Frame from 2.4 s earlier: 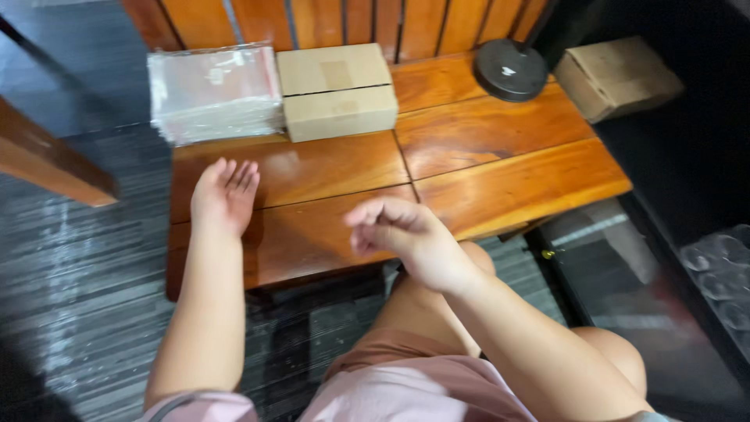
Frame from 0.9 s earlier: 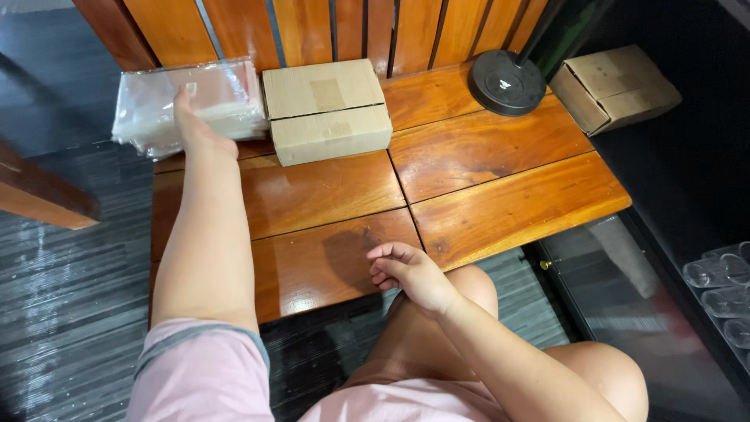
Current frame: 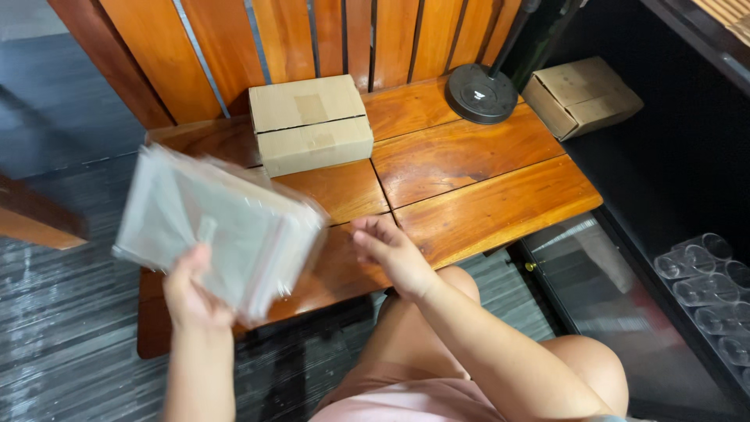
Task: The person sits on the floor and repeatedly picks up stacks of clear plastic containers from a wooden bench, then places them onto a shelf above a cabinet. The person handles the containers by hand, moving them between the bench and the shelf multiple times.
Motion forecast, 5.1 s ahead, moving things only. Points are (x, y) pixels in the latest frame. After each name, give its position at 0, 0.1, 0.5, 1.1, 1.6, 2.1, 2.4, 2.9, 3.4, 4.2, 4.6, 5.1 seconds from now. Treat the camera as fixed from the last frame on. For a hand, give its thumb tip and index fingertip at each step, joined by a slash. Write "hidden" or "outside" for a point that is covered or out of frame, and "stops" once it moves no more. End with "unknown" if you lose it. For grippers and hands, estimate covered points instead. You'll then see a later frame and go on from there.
thick stack of clear plastic bags: (220, 232) (256, 255) (390, 285) (542, 274) (584, 200) (572, 176) (571, 180) (572, 182) (565, 184) (598, 191) (598, 195) (620, 198)
left hand: (207, 223)/(206, 222) (228, 266)/(241, 241) (375, 282)/(396, 274) (495, 236)/(514, 254) (562, 212)/(491, 182) (543, 185)/(507, 141) (536, 183)/(502, 145) (529, 193)/(519, 162) (514, 167)/(481, 129) (592, 200)/(572, 172) (591, 206)/(575, 183) (596, 217)/(591, 180)
right hand: (356, 236)/(354, 225) (370, 224)/(363, 210) (440, 265)/(408, 270) (541, 285)/(510, 269) (564, 202)/(561, 201) (553, 193)/(535, 212) (579, 222)/(586, 232) (586, 213)/(600, 191) (602, 198)/(608, 188) (557, 216)/(537, 223) (552, 218)/(543, 224) (552, 234)/(546, 235)

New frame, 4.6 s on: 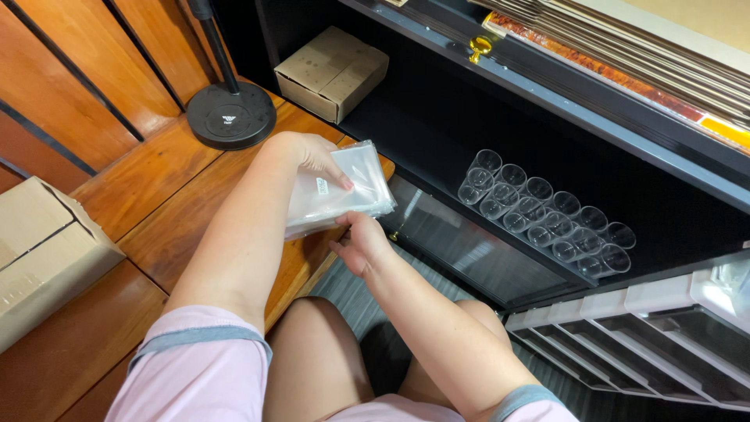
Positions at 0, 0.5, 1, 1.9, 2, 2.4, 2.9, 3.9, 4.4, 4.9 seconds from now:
thick stack of clear plastic bags: (337, 190) (338, 194) (316, 195) (314, 194) (314, 191) (315, 191) (314, 195) (331, 220) stops
thin pack of clear bags with pink strip: hidden hidden hidden hidden hidden hidden hidden (392, 148) outside outside
left hand: (351, 194)/(343, 169) (359, 204)/(351, 161) (280, 215)/(263, 193) (298, 227)/(273, 199) (299, 228)/(273, 199) (295, 227)/(276, 201) (287, 224)/(275, 206) (321, 176)/(308, 153) outside outside
right hand: (337, 216)/(347, 217) (343, 233)/(351, 228) (378, 208)/(385, 180) (363, 217)/(368, 188) (364, 216)/(369, 188) (365, 216)/(369, 188) (371, 214)/(371, 193) (454, 172)/(461, 156) outside outside

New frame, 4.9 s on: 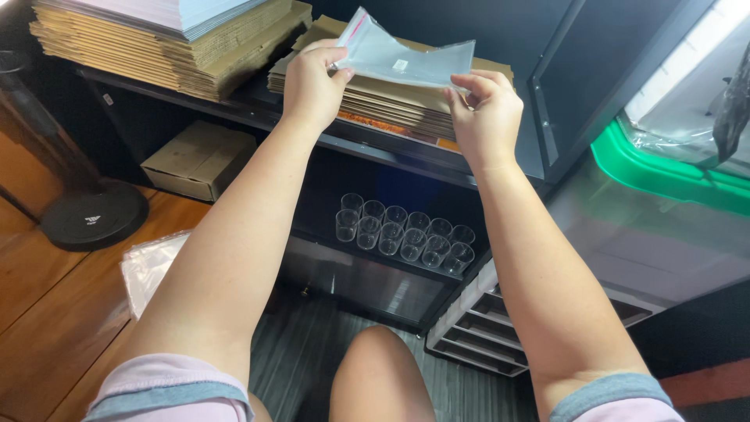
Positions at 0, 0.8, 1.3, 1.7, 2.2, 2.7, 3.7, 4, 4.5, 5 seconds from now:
thin pack of clear bags with pink strip: (403, 59) (396, 99) stops
left hand: (350, 70)/(347, 49) (338, 105)/(345, 73) (252, 171)/(243, 144) (189, 296)/(170, 278) (191, 305)/(169, 279) (189, 304)/(165, 278) (179, 304)/(160, 280) stops
right hand: (446, 90)/(451, 80) (431, 125)/(445, 109) (364, 159)/(360, 155) (268, 256)/(262, 233) (250, 275)/(245, 247) stops

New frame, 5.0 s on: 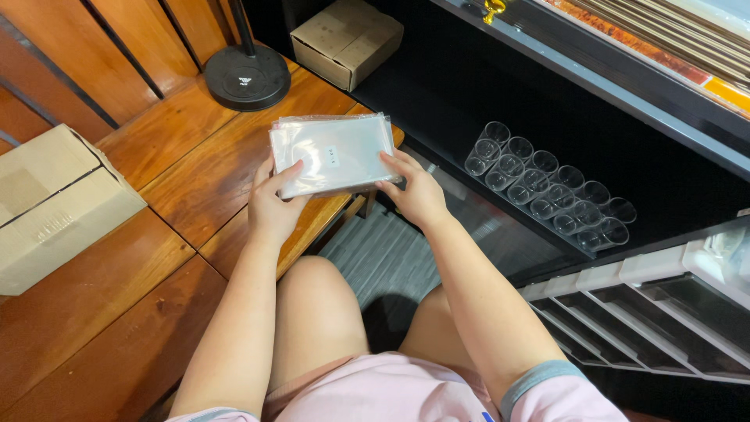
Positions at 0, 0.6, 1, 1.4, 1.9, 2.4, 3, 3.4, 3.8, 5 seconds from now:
thin pack of clear bags with white label: hidden (334, 151) (337, 149) (362, 117) outside outside outside outside outside outside
left hand: (312, 190)/(302, 164) (307, 197)/(290, 172) (303, 184)/(291, 166) (313, 153)/(301, 132) (459, 28)/outside outside outside outside outside (327, 163)/(319, 150)
right hand: (378, 184)/(380, 153) (384, 176)/(387, 149) (383, 167)/(390, 144) (415, 139)/(429, 115) (636, 52)/(688, 2) outside outside outside outside (396, 182)/(398, 149)

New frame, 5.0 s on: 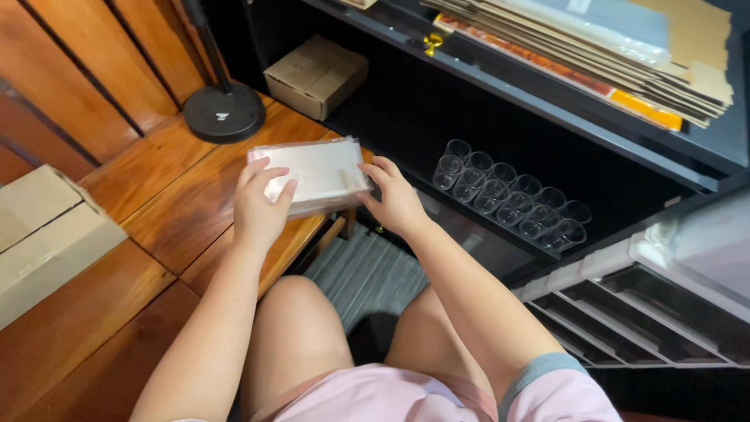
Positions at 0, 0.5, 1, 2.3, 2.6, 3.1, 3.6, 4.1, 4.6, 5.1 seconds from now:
left hand: (291, 182)/(284, 170) (289, 204)/(277, 182) (294, 207)/(279, 183) (290, 209)/(278, 184) (289, 209)/(277, 184) (289, 209)/(277, 185) (289, 208)/(277, 185) (288, 209)/(277, 185) (285, 207)/(276, 186) (285, 201)/(276, 184)
right hand: (360, 197)/(360, 166) (343, 199)/(351, 170) (345, 199)/(351, 171) (343, 200)/(349, 172) (343, 199)/(349, 171) (344, 199)/(349, 172) (343, 200)/(348, 172) (344, 199)/(349, 171) (350, 200)/(350, 176) (356, 186)/(358, 166)

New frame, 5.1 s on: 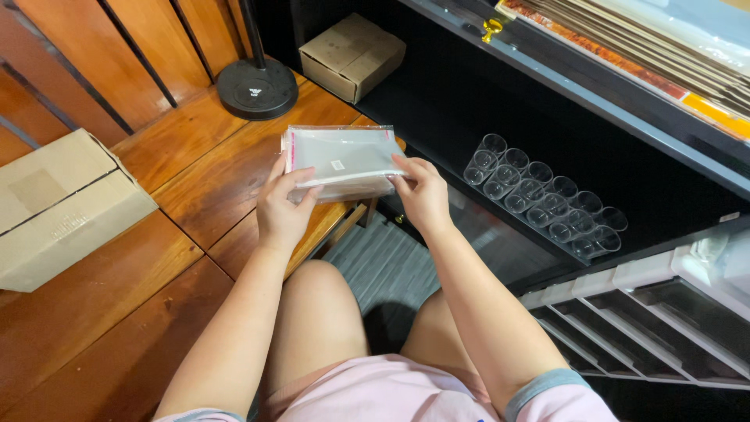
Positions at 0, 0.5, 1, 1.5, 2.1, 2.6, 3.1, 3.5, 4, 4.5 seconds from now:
thin pack of clear bags with pink strip: (341, 157) (407, 95) outside outside outside (668, 2) stops
left hand: (320, 186)/(313, 168) (364, 134)/(358, 106) outside outside outside outside (547, 3)/outside (410, 124)/(413, 118) (325, 190)/(310, 163) (319, 196)/(308, 169)
right hand: (390, 176)/(395, 156) (469, 132)/(482, 103) (722, 14)/outside outside (724, 42)/(749, 26) (741, 44)/(742, 38) outside (575, 111)/(575, 103) (404, 191)/(408, 150) (374, 192)/(381, 159)

